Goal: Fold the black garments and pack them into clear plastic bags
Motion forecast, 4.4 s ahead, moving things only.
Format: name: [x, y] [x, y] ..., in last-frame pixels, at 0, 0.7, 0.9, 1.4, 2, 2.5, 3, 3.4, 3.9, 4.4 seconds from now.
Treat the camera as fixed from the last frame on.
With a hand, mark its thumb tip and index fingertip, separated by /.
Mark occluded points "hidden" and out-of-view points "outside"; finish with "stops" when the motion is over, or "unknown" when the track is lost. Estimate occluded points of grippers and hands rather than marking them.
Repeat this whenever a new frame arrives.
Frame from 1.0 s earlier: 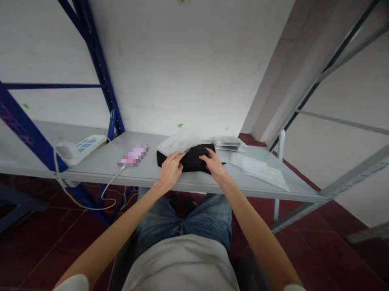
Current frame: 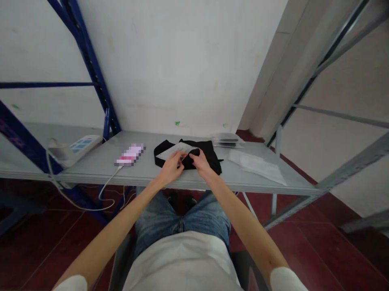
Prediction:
black garment: [189, 157] [182, 151] [180, 150] [180, 149] [187, 152] [181, 150] [190, 151] [185, 148] [193, 147] [193, 146]
clear plastic bag: [177, 150] [177, 148] [178, 148] [180, 147] [187, 151] [181, 150] [188, 151] [184, 148] [192, 147] [193, 146]
left hand: [180, 164]/[188, 156] [179, 162]/[179, 155] [178, 161]/[178, 155] [177, 156]/[177, 156] [180, 156]/[185, 154] [171, 151]/[168, 147] [166, 156]/[168, 156] [166, 150]/[168, 151] [177, 148]/[175, 146] [182, 168]/[181, 159]
right hand: [187, 152]/[189, 147] [190, 159]/[188, 153] [190, 157]/[188, 155] [187, 156]/[186, 152] [192, 157]/[191, 157] [186, 158]/[188, 153] [168, 158]/[166, 156] [191, 157]/[191, 158] [207, 156]/[205, 155] [198, 167]/[201, 159]

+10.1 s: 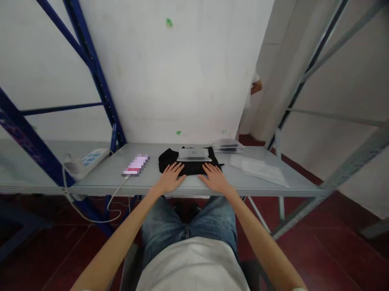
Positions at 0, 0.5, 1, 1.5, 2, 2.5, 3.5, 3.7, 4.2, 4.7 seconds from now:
black garment: [194, 154] [194, 154] [194, 154] [194, 154] [194, 154] [192, 153] [226, 141] hidden hidden hidden
clear plastic bag: [194, 154] [194, 154] [194, 154] [194, 154] [194, 154] [192, 153] [226, 141] stops
black garment: [192, 168] [192, 168] [192, 168] [192, 168] [192, 168] [192, 168] [192, 168] [192, 168] [195, 159] [198, 155]

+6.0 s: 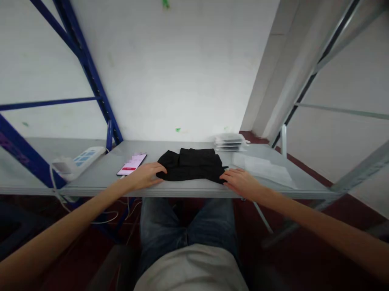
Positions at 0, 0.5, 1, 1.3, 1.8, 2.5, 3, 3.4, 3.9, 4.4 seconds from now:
black garment: [191, 171] [192, 171] [191, 162] stops
left hand: [164, 179]/[168, 174] [163, 173]/[164, 174] [167, 152]/[164, 155] [167, 157]/[159, 162] [165, 153]/[157, 156] [166, 160]/[157, 160] [158, 159]/[155, 159] [158, 155]/[155, 156] [165, 158]/[160, 158] [177, 147]/[173, 147]
right hand: [225, 183]/[221, 181] [230, 178]/[223, 177] [221, 152]/[218, 152] [210, 153]/[208, 152] [185, 164]/[187, 157] [201, 161]/[204, 156] [202, 161]/[204, 156] [203, 161]/[204, 156] [179, 161]/[183, 151] [164, 167]/[176, 155]

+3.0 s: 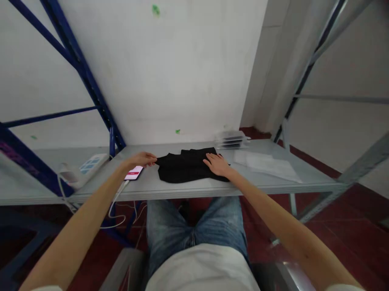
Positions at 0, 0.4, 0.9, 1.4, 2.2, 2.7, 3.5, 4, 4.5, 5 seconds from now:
black garment: [189, 163] [189, 163] [191, 163] [192, 162] [200, 161] [180, 163] [201, 150] [209, 155] [210, 159] [212, 154]
left hand: [159, 162]/[157, 162] [159, 158]/[157, 159] [166, 160]/[162, 161] [177, 149]/[173, 150] [196, 151]/[193, 147] [166, 160]/[162, 154] [199, 159]/[191, 151] [196, 163]/[199, 156] [195, 165]/[202, 159] [196, 157]/[204, 151]
right hand: [204, 161]/[205, 155] [204, 161]/[205, 155] [180, 162]/[183, 153] [166, 170]/[177, 157] [205, 147]/[205, 142] [180, 158]/[182, 155] [197, 147]/[198, 140] [211, 152]/[210, 145] [210, 155]/[213, 155] [208, 149]/[215, 145]

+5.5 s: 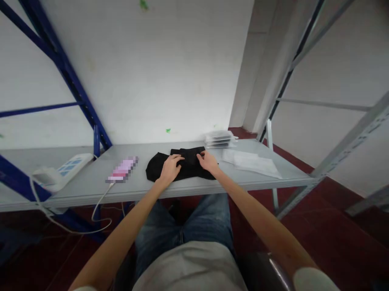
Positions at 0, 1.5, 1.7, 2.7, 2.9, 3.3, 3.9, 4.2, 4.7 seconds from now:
black garment: [190, 159] [177, 160] stops
clear plastic bag: [257, 164] [255, 164] [250, 161] [177, 167] [177, 166] [177, 165] [178, 159] [181, 160] [182, 153]
left hand: [178, 166]/[186, 160] [173, 172]/[175, 161] [172, 169]/[173, 156] [178, 166]/[182, 160] [182, 167]/[184, 162] [179, 167]/[180, 168] [163, 166]/[162, 164] [171, 166]/[174, 168] [171, 167]/[172, 165]
right hand: [198, 155]/[201, 155] [257, 172]/[256, 172] [253, 152]/[253, 153] [187, 167]/[184, 162] [187, 166]/[182, 162] [188, 164]/[183, 161] [205, 152]/[202, 152] stops

